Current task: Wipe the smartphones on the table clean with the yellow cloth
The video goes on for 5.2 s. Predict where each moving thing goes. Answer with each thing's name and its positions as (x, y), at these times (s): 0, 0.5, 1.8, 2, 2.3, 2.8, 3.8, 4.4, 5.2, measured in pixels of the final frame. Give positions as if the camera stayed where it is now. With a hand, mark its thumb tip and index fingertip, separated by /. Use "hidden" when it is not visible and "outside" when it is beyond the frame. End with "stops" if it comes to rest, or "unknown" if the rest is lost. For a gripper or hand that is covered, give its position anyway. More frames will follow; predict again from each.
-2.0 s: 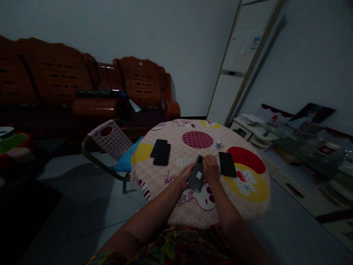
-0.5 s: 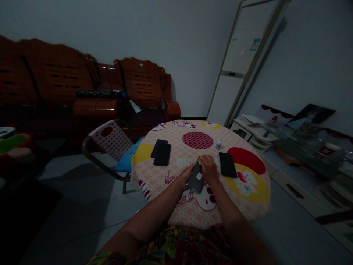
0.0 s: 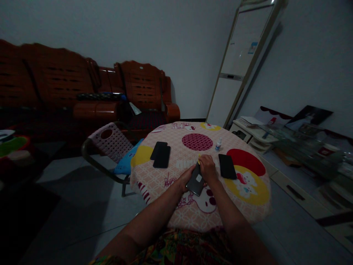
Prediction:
gray smartphone with white sticker: (196, 178) (195, 178) (196, 177) (196, 177) (196, 176) (197, 175) (196, 174) (196, 173) (196, 169)
small yellow cloth: (200, 161) (198, 166) (202, 164) (199, 167) (202, 164) (203, 166) (198, 167) (200, 169) (187, 182)
right hand: (201, 160)/(197, 160) (200, 167)/(195, 167) (205, 166)/(198, 162) (202, 170)/(196, 167) (205, 166)/(198, 162) (207, 169)/(200, 165) (202, 171)/(195, 168) (203, 172)/(196, 169) (190, 184)/(183, 182)

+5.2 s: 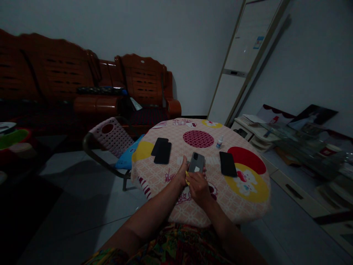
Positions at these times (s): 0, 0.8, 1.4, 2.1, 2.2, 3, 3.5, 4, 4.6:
small yellow cloth: (188, 178) (193, 180) (201, 170) (199, 178) (200, 174) (195, 174) (194, 176) (191, 177) (197, 179)
left hand: (185, 156)/(203, 164) (189, 157)/(203, 162) (193, 160)/(202, 165) (193, 160)/(205, 165) (193, 160)/(204, 165) (194, 160)/(203, 166) (192, 159)/(204, 165) stops
right hand: (190, 181)/(183, 178) (197, 183)/(189, 179) (205, 174)/(198, 170) (203, 182)/(196, 178) (204, 177)/(197, 173) (198, 175)/(191, 173) (197, 178)/(191, 176) (195, 180)/(188, 177) (200, 184)/(193, 180)

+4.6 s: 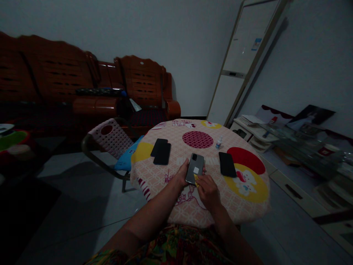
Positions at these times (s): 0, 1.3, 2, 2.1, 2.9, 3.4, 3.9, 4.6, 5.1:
small yellow cloth: (196, 180) (201, 172) (199, 175) (199, 176) (198, 179) (199, 177) (198, 179) (193, 174) (204, 157)
left hand: (189, 158)/(204, 164) (193, 161)/(203, 165) (193, 160)/(204, 165) (193, 160)/(205, 165) (192, 160)/(204, 164) (194, 160)/(206, 166) (194, 160)/(205, 165) (197, 162)/(201, 169) (199, 165)/(201, 163)
right hand: (200, 184)/(193, 181) (205, 177)/(198, 173) (203, 179)/(196, 176) (203, 181)/(196, 178) (202, 182)/(195, 179) (203, 180)/(196, 177) (203, 183)/(195, 180) (199, 179)/(191, 173) (207, 159)/(200, 155)

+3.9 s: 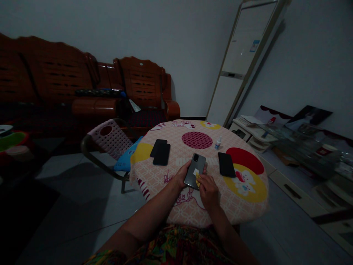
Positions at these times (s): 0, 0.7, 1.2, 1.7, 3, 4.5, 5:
small yellow cloth: (198, 180) (193, 174) (203, 157) (196, 171) (194, 178) (197, 172) (200, 169)
left hand: (193, 161)/(205, 166) (196, 163)/(201, 170) (199, 165)/(200, 164) (198, 166)/(199, 160) (197, 165)/(197, 162) unknown
right hand: (202, 183)/(195, 180) (198, 180)/(191, 174) (206, 159)/(200, 155) (201, 173)/(193, 168) (199, 183)/(190, 177) (199, 179)/(194, 172) (202, 175)/(197, 169)

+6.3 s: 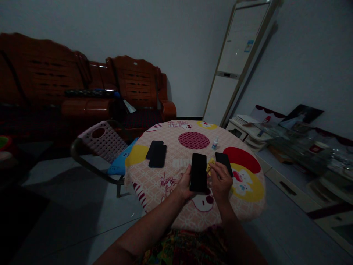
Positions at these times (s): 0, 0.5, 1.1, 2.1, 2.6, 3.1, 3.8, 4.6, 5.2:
small yellow cloth: (210, 166) (196, 154) (194, 169) (191, 177) (192, 176) (193, 174) (203, 155) (209, 159) (209, 158)
left hand: (192, 164)/(205, 169) (197, 168)/(202, 172) (199, 170)/(199, 172) unknown
right hand: (214, 169)/(210, 165) (200, 157)/(194, 155) (197, 171)/(191, 170) (196, 179)/(187, 178) (196, 179)/(187, 175) (197, 177)/(189, 174) (206, 156)/(200, 156) (212, 159)/(207, 157) (212, 158)/(206, 156)

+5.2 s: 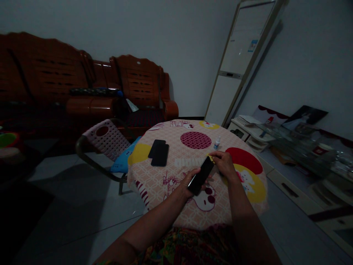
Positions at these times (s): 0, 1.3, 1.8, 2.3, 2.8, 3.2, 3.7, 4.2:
small yellow cloth: (211, 158) (213, 166) (217, 163) (204, 160) (195, 175) (204, 175) (216, 175) (211, 174)
left hand: (200, 169)/(207, 170) (194, 163)/(206, 165) (193, 162)/(207, 165) (198, 167)/(206, 171) (196, 166)/(203, 171) stops
right hand: (214, 158)/(208, 156) (216, 165)/(212, 164) (221, 165)/(217, 161) (209, 160)/(202, 157) (199, 178)/(192, 177) (209, 178)/(203, 175) (221, 174)/(218, 170) (214, 176)/(211, 171)

